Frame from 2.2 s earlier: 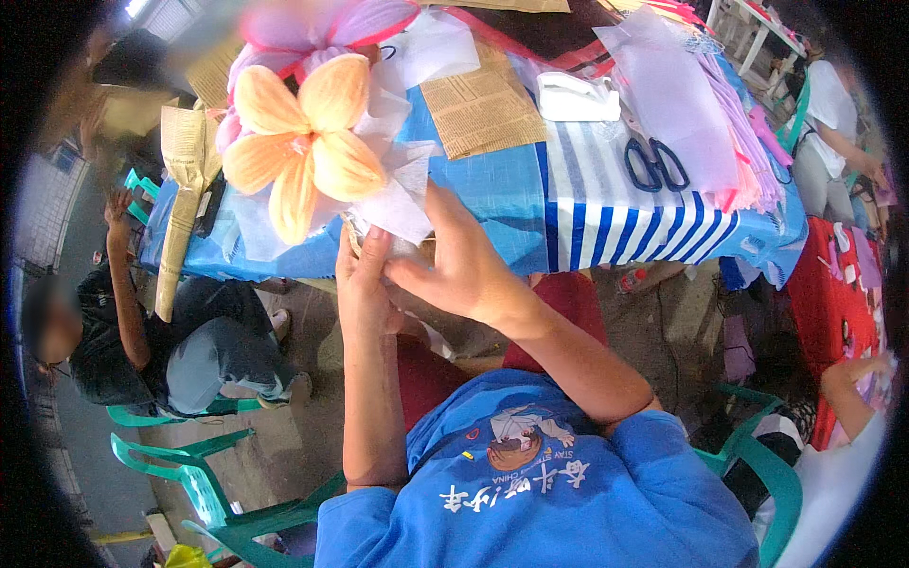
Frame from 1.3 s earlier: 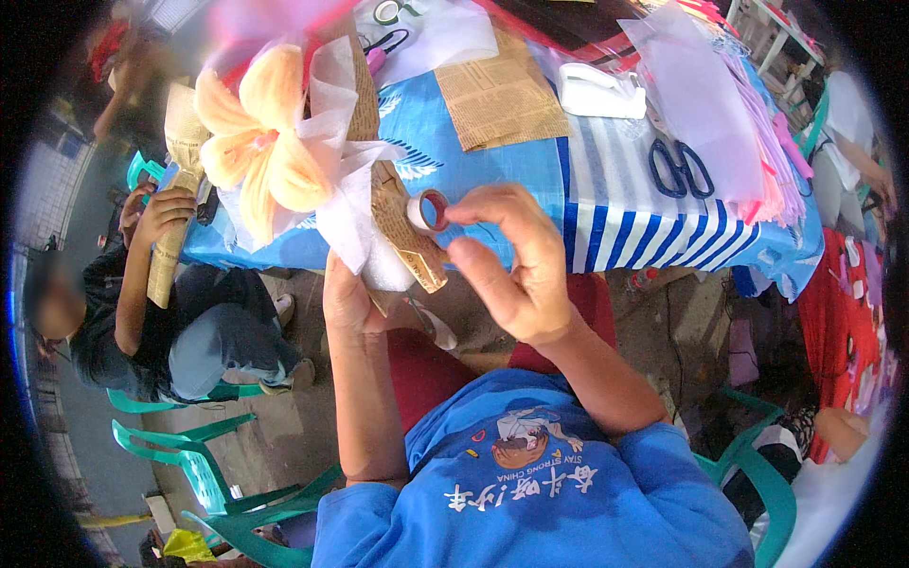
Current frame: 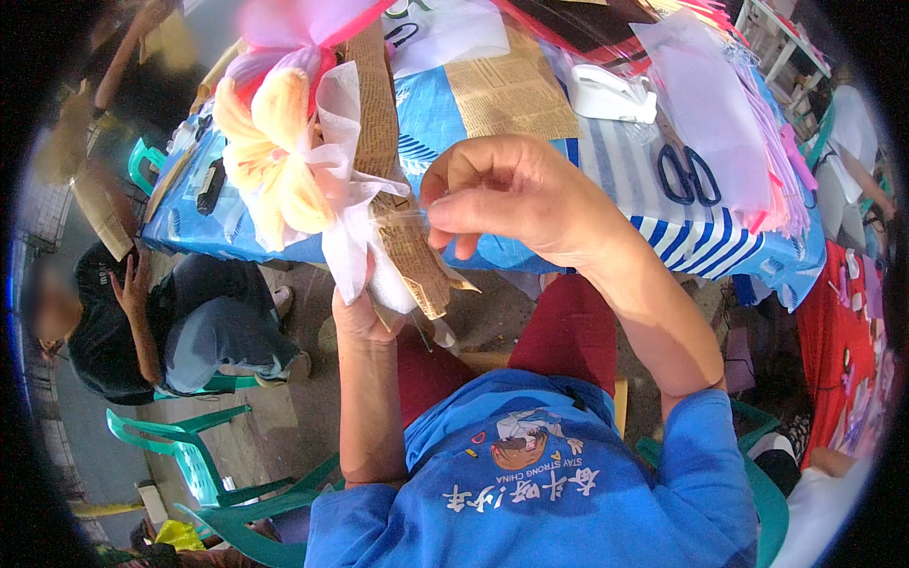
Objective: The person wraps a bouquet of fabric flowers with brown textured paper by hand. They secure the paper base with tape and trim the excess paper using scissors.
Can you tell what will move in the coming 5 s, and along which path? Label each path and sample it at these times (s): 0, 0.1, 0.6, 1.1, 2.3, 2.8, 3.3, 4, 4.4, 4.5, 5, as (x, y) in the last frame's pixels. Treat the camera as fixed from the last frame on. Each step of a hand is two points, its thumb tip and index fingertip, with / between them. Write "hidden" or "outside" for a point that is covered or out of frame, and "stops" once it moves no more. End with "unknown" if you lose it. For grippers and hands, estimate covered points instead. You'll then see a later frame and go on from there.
paper-wrapped fabric flower bouquet: (324, 153) (326, 153) (323, 156) (328, 165) (345, 156) (377, 122) (388, 107) (333, 88) (328, 68) (335, 68) (380, 21)
left hand: (349, 254)/(388, 206) (351, 251)/(390, 205) (358, 252)/(379, 208) (352, 254)/(395, 211) (377, 244)/(397, 199) (410, 201)/(422, 178) (413, 192)/(418, 165) (393, 231)/(388, 182) (391, 230)/(389, 189) (406, 235)/(394, 192) (429, 214)/(415, 176)
right hand: (435, 207)/(442, 218) (438, 205)/(445, 210) (418, 203)/(425, 187) (420, 218)/(439, 212) (433, 216)/(457, 167) (452, 196)/(475, 138) (444, 214)/(470, 141) (447, 254)/(454, 201) (430, 279)/(460, 198) (431, 279)/(445, 206) (448, 240)/(458, 170)

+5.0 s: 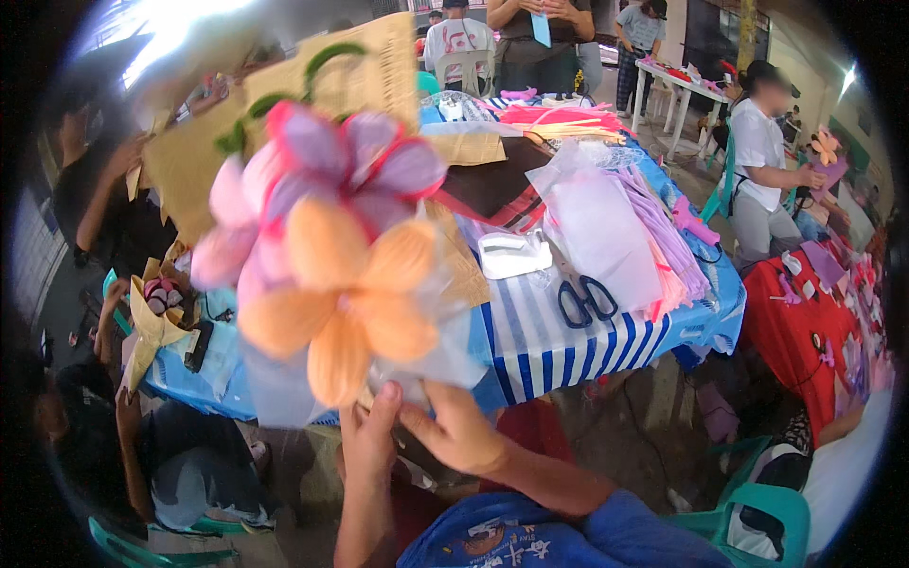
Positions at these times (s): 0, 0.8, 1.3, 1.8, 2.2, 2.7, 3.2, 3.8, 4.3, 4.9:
paper-wrapped fabric flower bouquet: (330, 241) (430, 199) (421, 204) (414, 207) (417, 211) (413, 215) (431, 216) (445, 218) (451, 217) (431, 229)
left hand: (384, 388)/(370, 357) (426, 333)/(417, 301) (440, 341)/(394, 298) (391, 334)/(373, 309) (389, 333)/(372, 318) (389, 336)/(375, 326) (395, 357)/(385, 344) (398, 349)/(399, 339) (425, 348)/(422, 343) (398, 337)/(387, 322)
right hand: (399, 405)/(398, 355) (480, 280)/(438, 254) (482, 275)/(439, 245) (461, 281)/(424, 251) (457, 272)/(421, 252) (460, 276)/(422, 259) (461, 285)/(430, 255) (463, 301)/(441, 260) (470, 306)/(444, 268) (434, 314)/(422, 273)

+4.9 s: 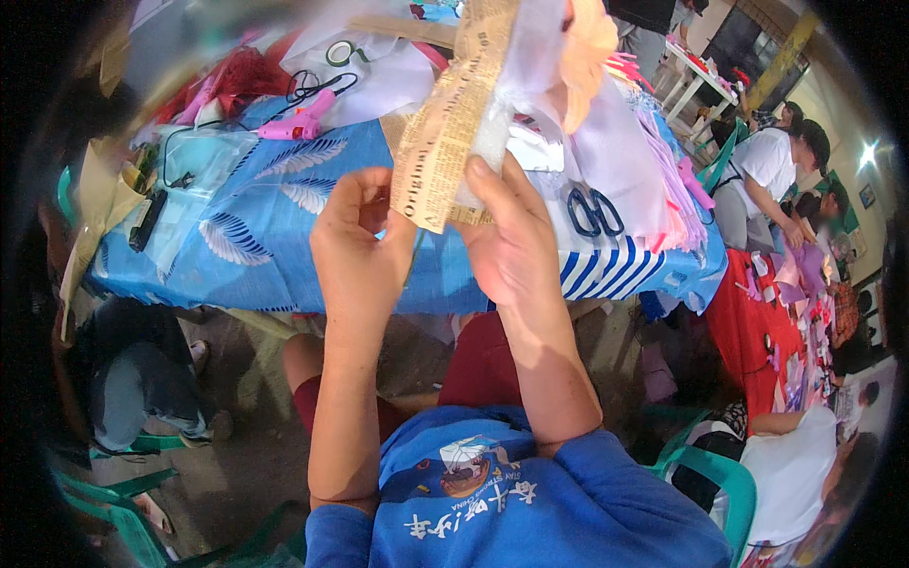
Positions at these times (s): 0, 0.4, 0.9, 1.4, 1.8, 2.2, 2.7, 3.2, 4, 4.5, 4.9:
paper-wrapped fabric flower bouquet: (490, 78) (449, 78) (435, 78) (431, 75) (445, 71) (452, 65) (465, 40) (373, 34) (367, 42) (362, 45) (379, 60)
left hand: (410, 195)/(399, 176) (396, 190)/(401, 174) (385, 187)/(394, 183) (392, 198)/(398, 188) (400, 191)/(406, 181) (398, 186)/(399, 177) (394, 211)/(399, 212) (332, 134)/(376, 112) (371, 145)/(377, 131) (417, 153)/(388, 123) (418, 135)/(389, 111)
right hand: (480, 163)/(461, 124) (431, 148)/(432, 107) (410, 154)/(414, 109) (414, 152)/(426, 98) (431, 154)/(437, 99) (434, 150)/(443, 97) (447, 139)/(466, 88) (403, 178)/(425, 103) (399, 201)/(434, 141) (397, 216)/(421, 156) (407, 174)/(418, 130)

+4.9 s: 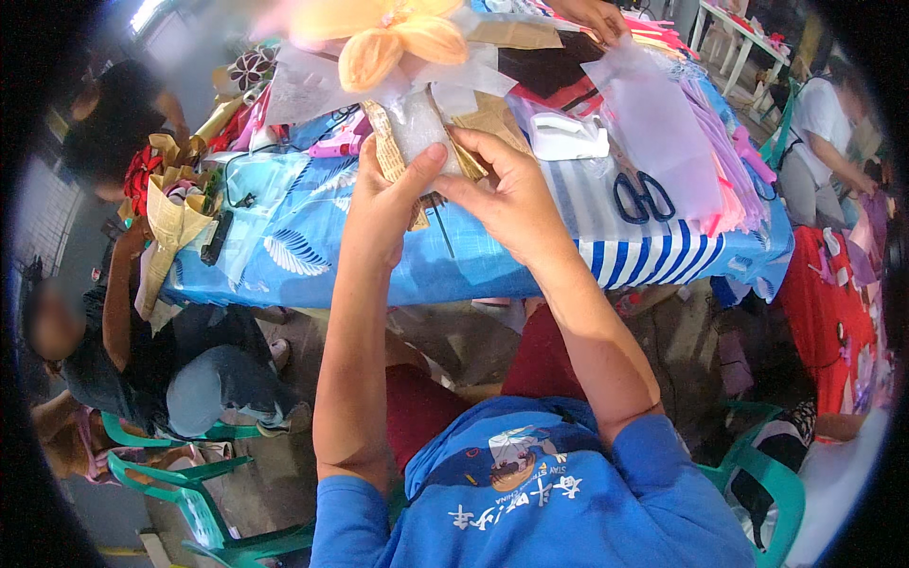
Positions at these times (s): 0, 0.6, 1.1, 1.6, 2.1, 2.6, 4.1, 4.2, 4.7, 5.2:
paper-wrapped fabric flower bouquet: (386, 78) (325, 83) (278, 96) (284, 100) (275, 118) (261, 133) (268, 153) (276, 156) (300, 155) (300, 158)
small roll of clear tape: hidden hidden (382, 129) (362, 129) (330, 142) (307, 155) (291, 177) (290, 177) (306, 172) (313, 172)
left hand: (435, 143)/(412, 122) (400, 136)/(404, 128) (331, 159)/(368, 141) (287, 179)/(346, 147) (299, 173)/(344, 151) (286, 190)/(327, 152) (275, 214)/(321, 164) (277, 216)/(323, 164) (289, 207)/(334, 161) (296, 205)/(342, 170)
right hand: (433, 180)/(441, 136) (414, 177)/(414, 118) (362, 226)/(359, 168) (324, 252)/(312, 196) (334, 307)/(313, 277) (394, 254)/(396, 196) (376, 222)/(380, 194) (379, 219)/(381, 195) (374, 211)/(382, 189) (380, 207)/(383, 186)

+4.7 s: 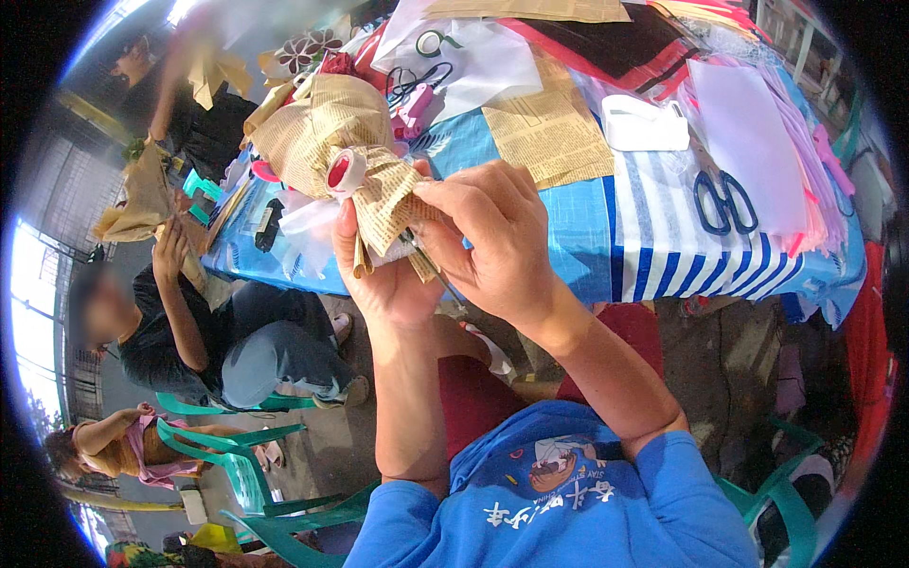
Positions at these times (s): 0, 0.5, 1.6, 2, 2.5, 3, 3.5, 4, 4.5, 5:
paper-wrapped fabric flower bouquet: (334, 156) (334, 159) (307, 163) (284, 162) (269, 164) (259, 154) (218, 161) (226, 155) (227, 144) (242, 150)
small roll of clear tape: (345, 172) (353, 171) (375, 158) (379, 156) (378, 155) (410, 176) (369, 199) (260, 270) (261, 263) (267, 247)
left hand: (328, 211)/(378, 157) (335, 208)/(386, 167) (365, 194)/(403, 158) (363, 196)/(390, 156) (366, 193)/(385, 156) (385, 205)/(382, 166) (359, 231)/(358, 166) (264, 275)/(308, 155) (268, 263)/(324, 150) (272, 252)/(326, 160)
right hand: (420, 218)/(427, 195) (427, 214)/(427, 192) (453, 218)/(443, 200) (468, 218)/(461, 200) (472, 224)/(472, 209) (485, 250)/(485, 241) (455, 307)/(443, 280) (407, 284)/(389, 236) (383, 287)/(382, 252) (375, 277)/(381, 249)

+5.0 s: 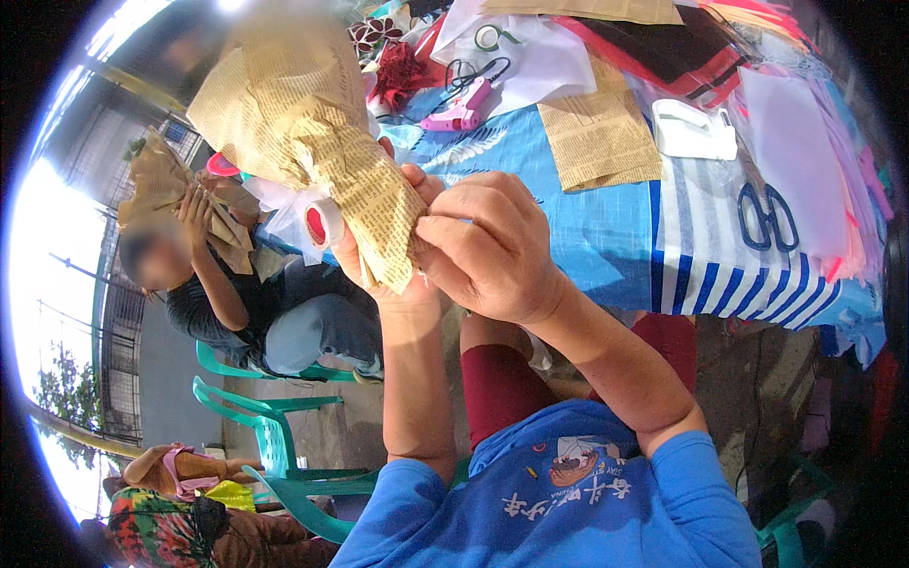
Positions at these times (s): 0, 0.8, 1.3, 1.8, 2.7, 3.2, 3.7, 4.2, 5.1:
paper-wrapped fabric flower bouquet: (303, 135) (326, 143) (312, 157) (284, 151) (246, 105) (268, 64) (272, 61) (283, 61) (280, 81)
dark blue-handled scissors: (760, 199) (760, 199) (760, 199) (777, 204) (796, 212) (844, 186) (479, 349) (459, 353) (452, 350)
left hand: (327, 227)/(382, 148) (330, 231)/(392, 152) (313, 223)/(361, 153) (314, 205)/(332, 155) (260, 182)/(303, 76) (268, 142)/(323, 51) (296, 120)/(331, 52) (302, 123)/(340, 54) (307, 136)/(333, 76)
right hand: (420, 258)/(427, 232) (420, 253)/(421, 234) (408, 292)/(396, 277) (715, 190)/(721, 172) (792, 208)/(788, 169) (852, 214)/(807, 140) (489, 446)/(460, 340) (460, 447)/(438, 341) (470, 460)/(434, 345)

